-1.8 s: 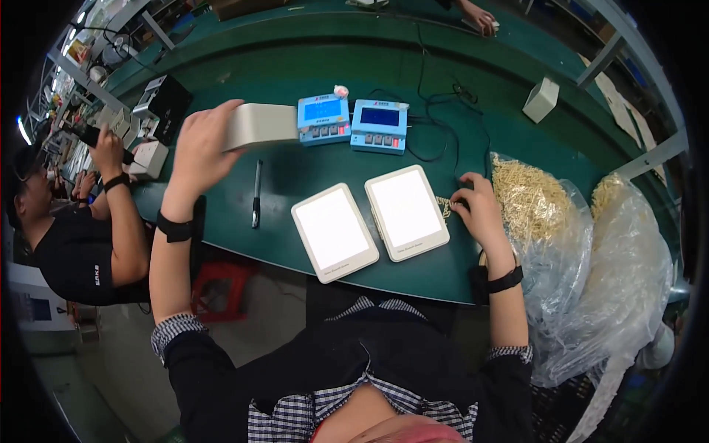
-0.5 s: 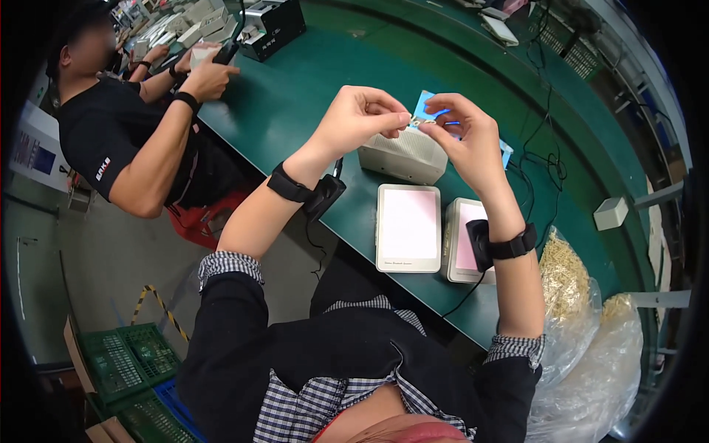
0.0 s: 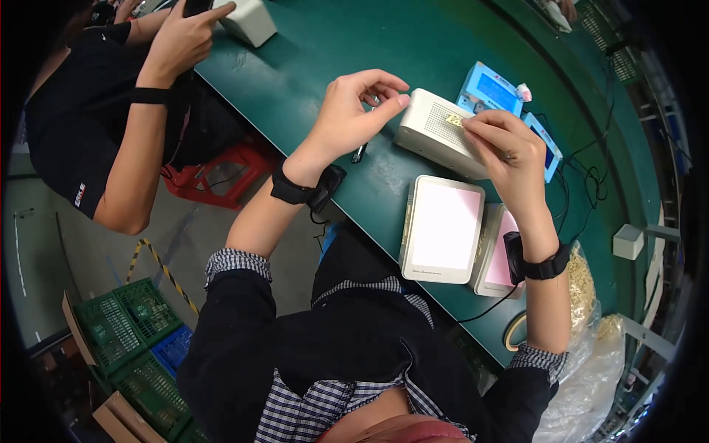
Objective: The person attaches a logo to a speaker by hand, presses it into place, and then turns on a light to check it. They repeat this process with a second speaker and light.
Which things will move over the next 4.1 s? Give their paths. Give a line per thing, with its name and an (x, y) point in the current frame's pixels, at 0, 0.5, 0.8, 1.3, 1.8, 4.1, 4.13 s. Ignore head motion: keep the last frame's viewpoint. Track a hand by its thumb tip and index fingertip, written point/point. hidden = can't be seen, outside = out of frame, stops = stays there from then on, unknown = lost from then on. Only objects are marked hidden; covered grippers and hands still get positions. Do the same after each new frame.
cream speaker with light panel: (445, 135) (437, 132) (438, 133) (437, 149) (453, 144) (418, 119) (417, 119)
gold script logo: (458, 121) (453, 125) (453, 125) (456, 137) (459, 128) hidden hidden
left hand: (402, 96)/(403, 86) (406, 108)/(409, 96) (413, 107)/(412, 95) (450, 126)/(444, 98) (449, 123)/(439, 100) (374, 102)/(398, 89) (373, 104)/(395, 88)
right hand: (470, 136)/(466, 122) (470, 139)/(464, 125) (470, 139)/(462, 126) (469, 161)/(462, 144) (462, 130)/(467, 106) (466, 284)/(524, 254) (467, 283)/(525, 252)

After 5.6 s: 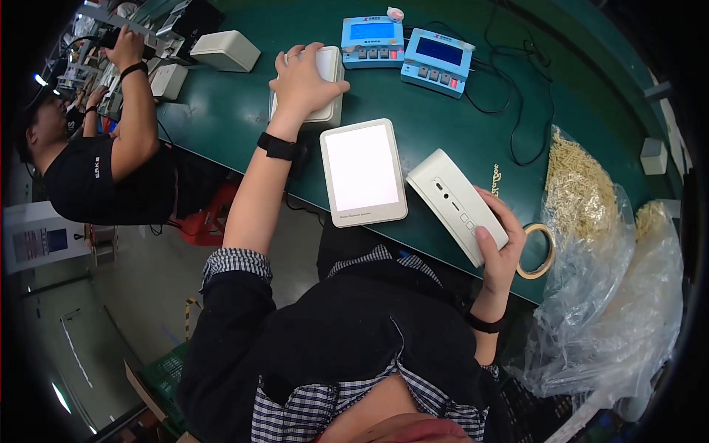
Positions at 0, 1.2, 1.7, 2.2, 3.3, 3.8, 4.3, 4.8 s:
cream speaker with light panel: (363, 173) (363, 173) (363, 173) (363, 173) (363, 173) (388, 171) (440, 192) (440, 192)
cream speaker with light panel: (458, 207) (453, 202) (453, 204) (456, 202) (445, 203) (479, 191) (596, 250) (596, 295)
right hand: (478, 228)/(479, 194) (474, 224)/(478, 190) (481, 240)/(481, 192) (488, 232)/(491, 191) (449, 241)/(467, 207) (514, 212)/(525, 197) (595, 278)/(599, 245) (583, 295)/(586, 248)

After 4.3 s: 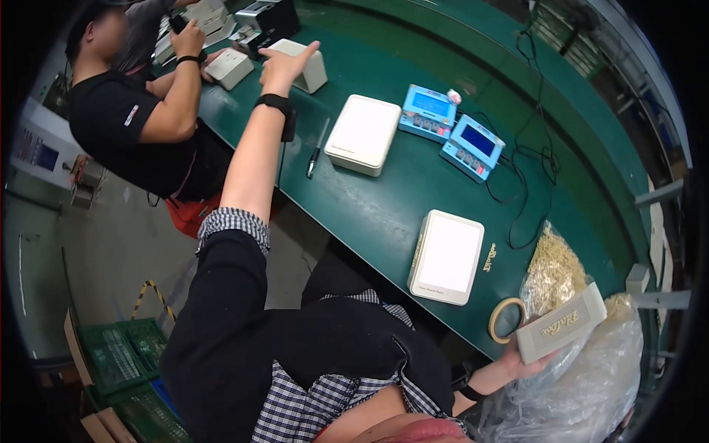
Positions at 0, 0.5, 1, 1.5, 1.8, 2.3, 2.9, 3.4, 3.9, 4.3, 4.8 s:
cream speaker with light panel: (562, 323) (557, 356) (575, 348) (549, 390) (542, 400) (613, 270) (576, 165) (583, 182) stops
cream speaker with light panel: (299, 64) (287, 58) (373, 220) (384, 213) (384, 213) (384, 213) (384, 213) (384, 213) (384, 213) (384, 213) (390, 211)
gold script logo: (490, 257) (490, 257) (490, 257) (490, 257) (483, 262) hidden hidden hidden (447, 145) (393, 196) (388, 205)
left hand: (317, 48)/(256, 51) (287, 59)/(270, 45) (348, 238)/(388, 197) (489, 243)/(493, 246) (486, 257)/(489, 256) (495, 245)/(495, 246) (426, 170)/(437, 167) (390, 159)/(401, 149) (408, 146)/(422, 148) (389, 185)/(398, 175) (362, 176)/(363, 163)
right hand: (556, 347)/(564, 323) (545, 359)/(553, 322) (567, 367)/(574, 332) (548, 403)/(556, 368) (540, 407)/(549, 376) (625, 296)/(625, 283) (576, 162)/(594, 160) (579, 237)/(583, 196) (483, 345)/(494, 292) (404, 217)/(406, 197) (401, 218)/(398, 208)

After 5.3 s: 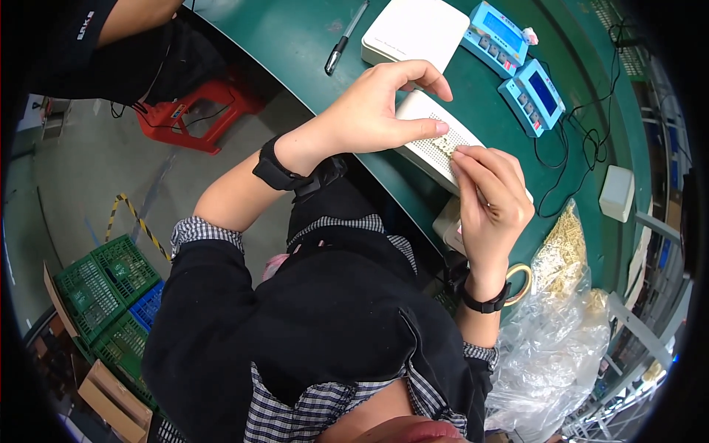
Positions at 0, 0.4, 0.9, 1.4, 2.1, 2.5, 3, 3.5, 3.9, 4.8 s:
cream speaker with light panel: (456, 225) (456, 225) (456, 225) (456, 225) (456, 225) (456, 225) (456, 225) (481, 205) (486, 196) (518, 209)
cream speaker with light panel: (441, 142) (451, 146) (452, 140) (455, 151) (454, 151) (456, 154) (468, 159) (486, 191) stops
gold script logo: (445, 147) (453, 146) (469, 154) (474, 166) (472, 164) (462, 157) (471, 163) (470, 176) stops
left hand: (440, 128)/(444, 100) (441, 139)/(448, 112) (447, 142)/(447, 100) (450, 154)/(444, 123) (441, 157)/(433, 132) (444, 150)/(436, 132) (435, 148)/(439, 125) (446, 154)/(468, 97) (480, 248)/(510, 228) (534, 182)/(532, 160)
right hand: (457, 164)/(461, 154) (463, 176)/(464, 155) (474, 162)/(483, 133) (467, 161)/(471, 140) (467, 159)/(469, 138) (464, 158)/(468, 138) (456, 155)/(466, 134) (450, 226)/(520, 204) (457, 225)/(519, 198) (550, 284)/(548, 210)

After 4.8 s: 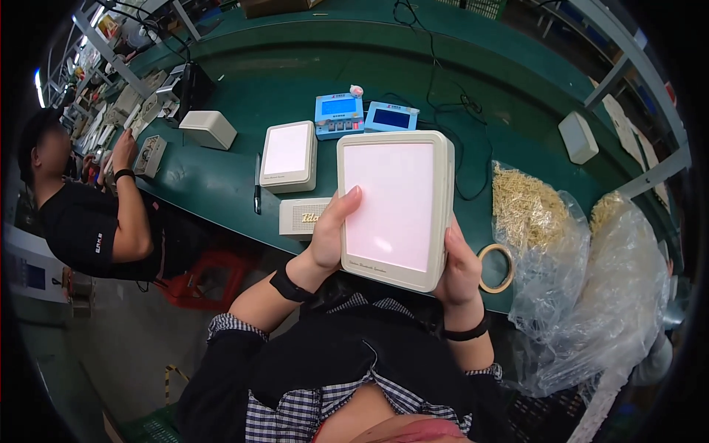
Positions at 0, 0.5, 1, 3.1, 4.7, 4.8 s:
cream speaker with light panel: (394, 209) (403, 212) (437, 221) (453, 246) (540, 273) (539, 274)
cream speaker with light panel: (310, 217) (310, 217) (310, 217) (310, 217) (356, 213) (355, 212)
left hand: (353, 185)/(379, 173) (363, 180)/(386, 167) (400, 199)/(407, 167) (417, 230)/(438, 197) (334, 231)/(339, 220) (334, 231)/(338, 213)
right hand: (444, 230)/(421, 190) (451, 244)/(422, 198) (483, 256)/(452, 227) (405, 208)/(388, 208) (554, 283)/(523, 228) (553, 283)/(522, 229)

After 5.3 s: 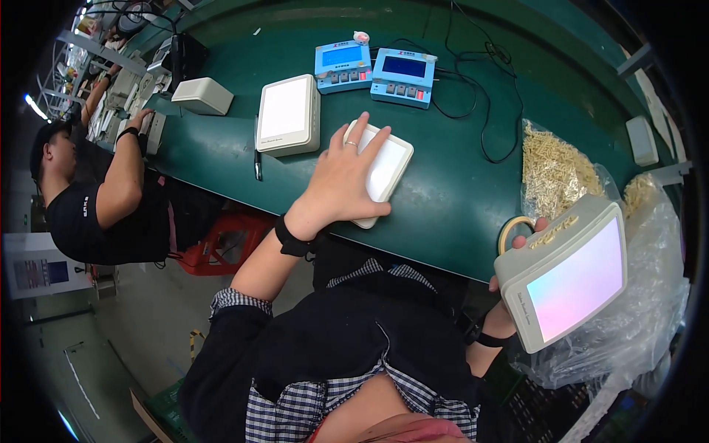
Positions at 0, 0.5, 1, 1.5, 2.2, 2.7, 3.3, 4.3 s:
cream speaker with light panel: (288, 114) (288, 114) (288, 114) (288, 114) (288, 114) (296, 110) (273, 113) (475, 248)
cream speaker with light panel: (565, 274) (560, 267) (554, 261) (554, 259) (599, 178) (556, 63) (551, 50) (551, 50)
right hand: (577, 282)/(554, 223) (571, 274)/(555, 219) (570, 265)/(546, 213) (573, 268)/(550, 210) (629, 217)/(603, 179) (558, 47)/(558, 53) (466, 66)/(465, 18) (456, 282)/(462, 217)

